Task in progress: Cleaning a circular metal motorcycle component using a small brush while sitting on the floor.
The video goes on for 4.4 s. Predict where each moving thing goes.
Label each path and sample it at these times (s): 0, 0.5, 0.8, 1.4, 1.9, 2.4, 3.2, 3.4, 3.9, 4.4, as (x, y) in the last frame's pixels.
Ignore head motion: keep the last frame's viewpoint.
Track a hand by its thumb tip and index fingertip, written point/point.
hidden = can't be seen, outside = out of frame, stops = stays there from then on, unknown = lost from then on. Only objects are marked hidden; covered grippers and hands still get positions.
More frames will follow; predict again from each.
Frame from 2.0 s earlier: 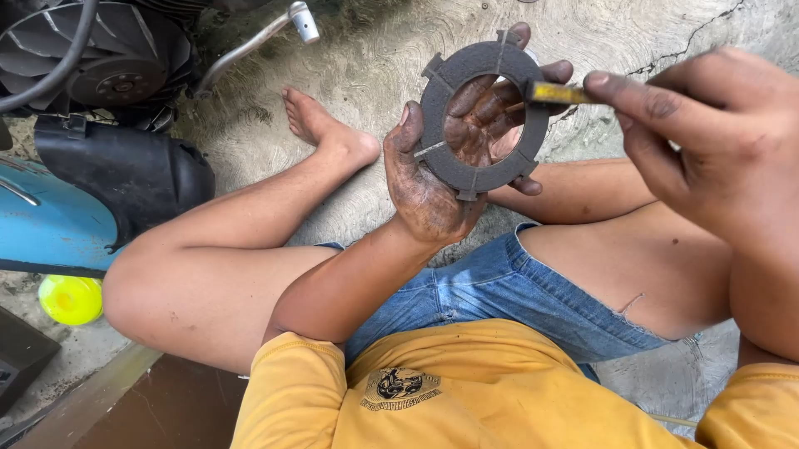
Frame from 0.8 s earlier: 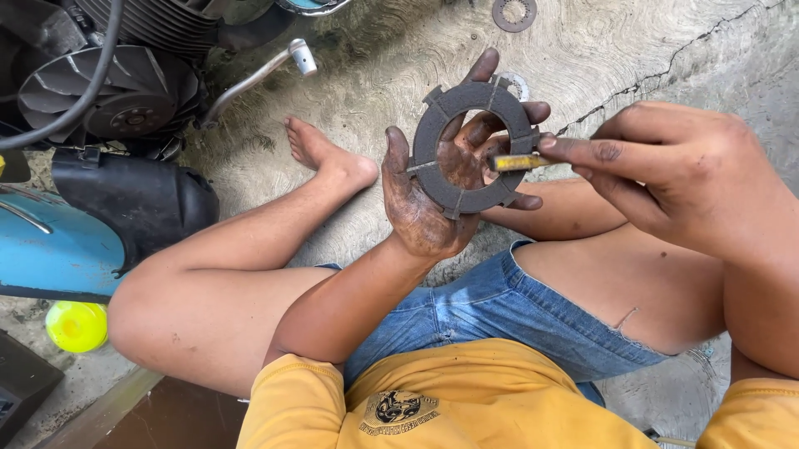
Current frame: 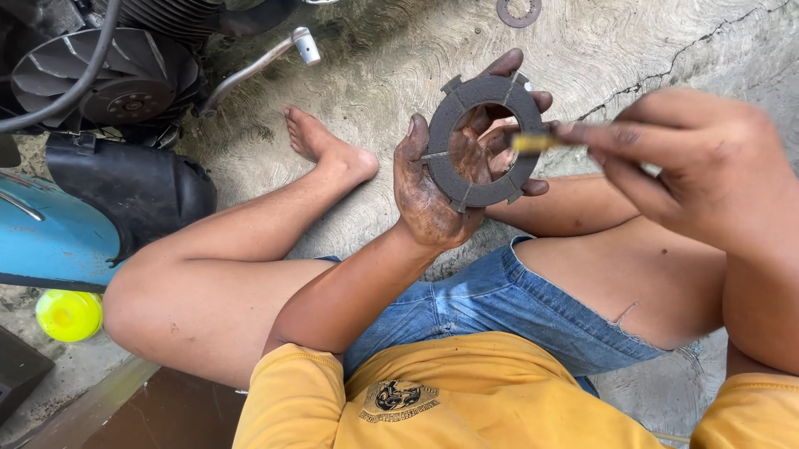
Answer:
dark ring-shaped clutch plate: (484, 141) (490, 149) (498, 156) (507, 164) (515, 167) (524, 177) (526, 179) (530, 182) (544, 201) (543, 210)
small yellow brush: (568, 140) (571, 155) (575, 150) (584, 133) (593, 140) (618, 134) (616, 135) (618, 133) (614, 139) (614, 153)
left hand: (416, 119)/(508, 58) (425, 121)/(516, 70) (435, 123)/(524, 79) (448, 125)/(534, 104) (454, 130)/(546, 127) (472, 134)/(557, 134) (478, 134)/(562, 138) (481, 138)/(565, 132) (512, 148)/(578, 144) (517, 149)/(572, 160)
right hand: (612, 149)/(570, 133) (620, 158)/(581, 148) (613, 144)/(576, 135) (619, 135)/(591, 124) (629, 140)/(598, 136) (658, 153)/(637, 166) (639, 127)/(597, 145) (631, 127)/(600, 134) (624, 137)/(584, 146) (636, 154)/(583, 168)

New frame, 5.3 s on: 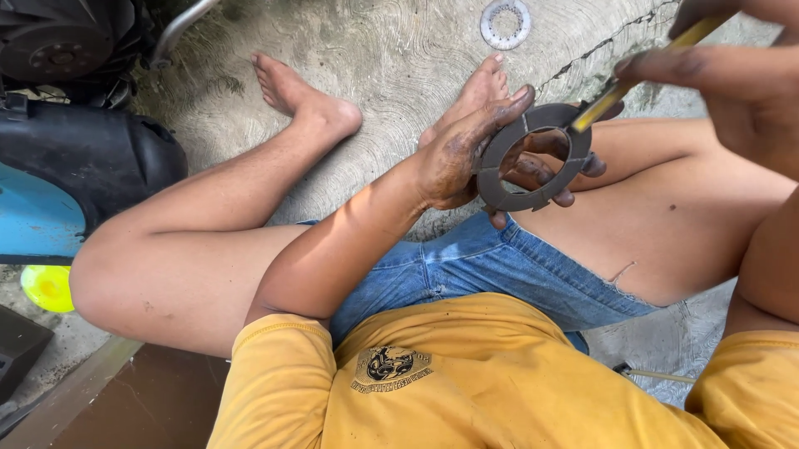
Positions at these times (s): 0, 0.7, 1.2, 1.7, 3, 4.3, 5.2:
dark ring-shaped clutch plate: (534, 157) (544, 157) (546, 156) (544, 95) (535, 109) (546, 118) (519, 99)
small yellow brush: (655, 60) (667, 56) (652, 62) (635, 69) (575, 101) (568, 113) (596, 105)
left hand: (509, 90)/(493, 54) (522, 91)/(502, 51) (507, 88)/(539, 41) (481, 80)/(575, 2) (555, 135)/(528, 89) (500, 107)/(518, 66) (465, 76)/(528, 34)
right hand: (647, 74)/(623, 83) (689, 66)/(653, 73) unknown

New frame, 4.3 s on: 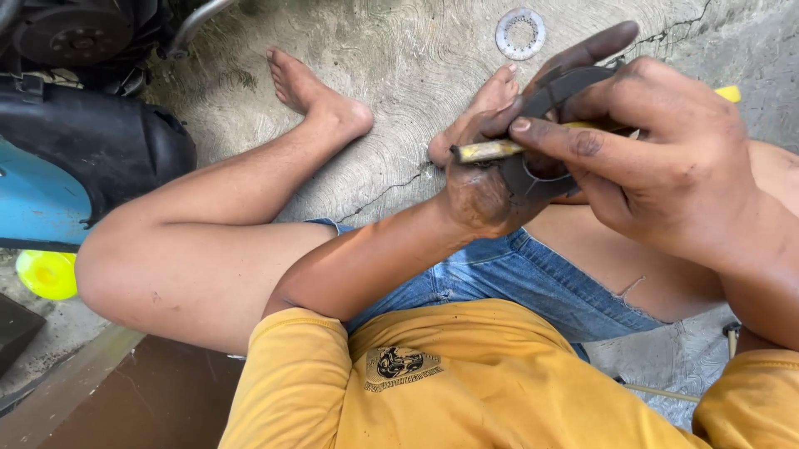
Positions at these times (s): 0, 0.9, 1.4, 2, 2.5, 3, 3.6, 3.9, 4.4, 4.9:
dark ring-shaped clutch plate: (564, 131) (541, 110) (541, 118) (552, 120) (547, 110) (538, 103) (553, 123) (551, 129) (554, 121) (544, 101)
small yellow brush: (589, 127) (616, 120) (639, 102) (642, 63) (639, 84) (649, 57) (630, 117) (624, 119) (633, 118) (652, 102)
left hand: (517, 118)/(535, 80) (489, 86)/(554, 49) (493, 94)/(594, 22) (504, 78)/(600, 14) (499, 80)/(588, 16) (481, 63)/(574, 31) (504, 57)/(585, 71) (506, 52)/(593, 81) (511, 51)/(581, 84) (497, 36)/(599, 27)
right hand: (562, 142)/(523, 138) (590, 138)/(542, 134) (604, 133)/(553, 108) (642, 72)/(608, 53) (610, 110)/(576, 79) (609, 65)/(587, 43) (587, 165)/(551, 143) (578, 177)/(551, 147) (585, 168)/(553, 138) (612, 128)/(577, 122)

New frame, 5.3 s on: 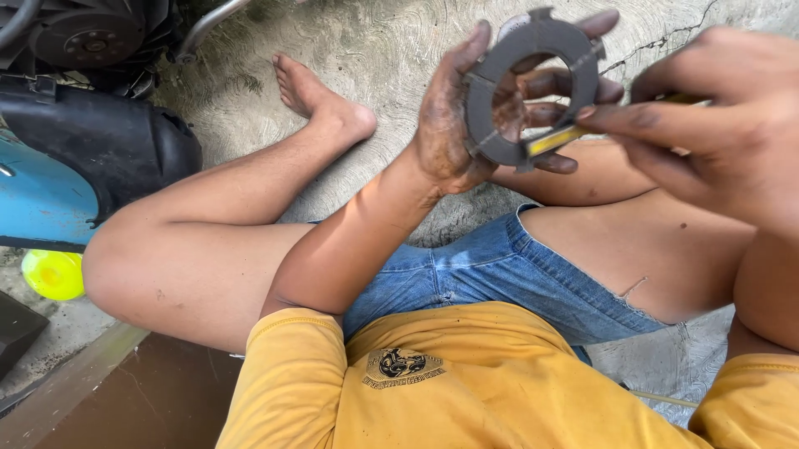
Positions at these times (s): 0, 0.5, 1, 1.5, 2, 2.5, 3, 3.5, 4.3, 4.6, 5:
dark ring-shaped clutch plate: (532, 91) (536, 103) (529, 95) (512, 105) (487, 143) (480, 138) (486, 148) (486, 155) (477, 149) (478, 151) (505, 183)
small yellow brush: (662, 102) (653, 115) (637, 103) (622, 99) (637, 154) (666, 131) (606, 201) (559, 218) (555, 222) (541, 219) (557, 190)
left hand: (472, 28)/(586, 20) (486, 39)/(589, 37) (468, 36)/(551, 52) (444, 46)/(543, 52) (423, 92)/(533, 63) (396, 127)/(515, 45) (422, 132)/(522, 73) (421, 161)/(510, 87) (419, 147)/(500, 85) (430, 146)/(491, 73) (485, 154)/(547, 112)
right hand: (630, 126)/(594, 118) (626, 140)/(593, 137) (640, 114)/(603, 109) (645, 110)/(608, 93) (603, 173)/(561, 171) (641, 124)/(626, 111) (579, 201)/(565, 185) (548, 218)/(539, 192) (548, 219)/(540, 199) (523, 219)/(512, 198) (528, 219)/(510, 218)

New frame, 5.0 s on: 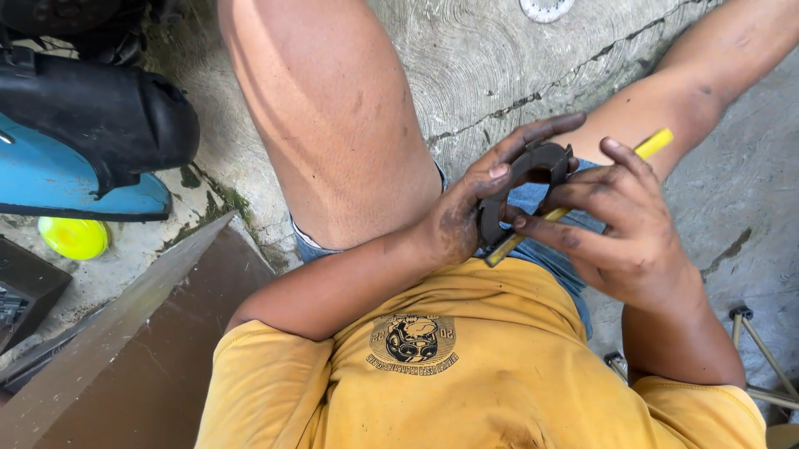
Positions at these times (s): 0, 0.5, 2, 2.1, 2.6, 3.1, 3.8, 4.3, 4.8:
dark ring-shaped clutch plate: (523, 193) (538, 200) (528, 193) (528, 191) (528, 194) (525, 191) (512, 191) stops
small yellow brush: (577, 200) (574, 212) (600, 202) (570, 221) (565, 218) (586, 201) (608, 176) (583, 193) (617, 170)
left hand: (507, 174)/(576, 121) (518, 177)/(585, 157) (493, 171)/(572, 133) (488, 168)/(579, 138) (493, 163)/(578, 143) (486, 160)/(566, 133) (476, 150)/(553, 130) (466, 154)/(551, 126) (463, 164)/(544, 122)
right hand: (543, 226)/(525, 225) (528, 246)/(511, 238) (569, 205)/(561, 179) (538, 224)/(523, 205) (523, 219)/(515, 199) (545, 202)/(540, 176) (563, 179)/(565, 147) (537, 198)/(534, 168) (576, 165)/(580, 140)

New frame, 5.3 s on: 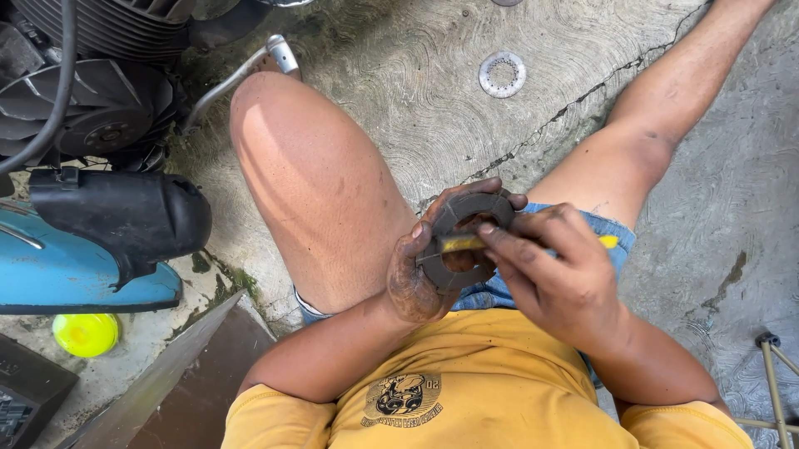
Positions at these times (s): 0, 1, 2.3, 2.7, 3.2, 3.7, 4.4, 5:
small yellow brush: (527, 243) (553, 214) (519, 246) (532, 237) (534, 236) (541, 244) (536, 231) (527, 252)
left hand: (421, 230)/(491, 183) (424, 233)/(493, 186) (412, 225)/(494, 179) (418, 211)/(493, 183) (424, 212)/(486, 190) (420, 216)/(461, 190) (418, 222)/(484, 179) (429, 231)/(496, 170)
right hand: (491, 253)/(483, 228) (524, 210)/(523, 190) (489, 251)/(476, 228) (501, 237)/(481, 210) (503, 233)/(487, 209) (503, 246)/(500, 248) (508, 237)/(497, 213) (512, 263)/(487, 233)

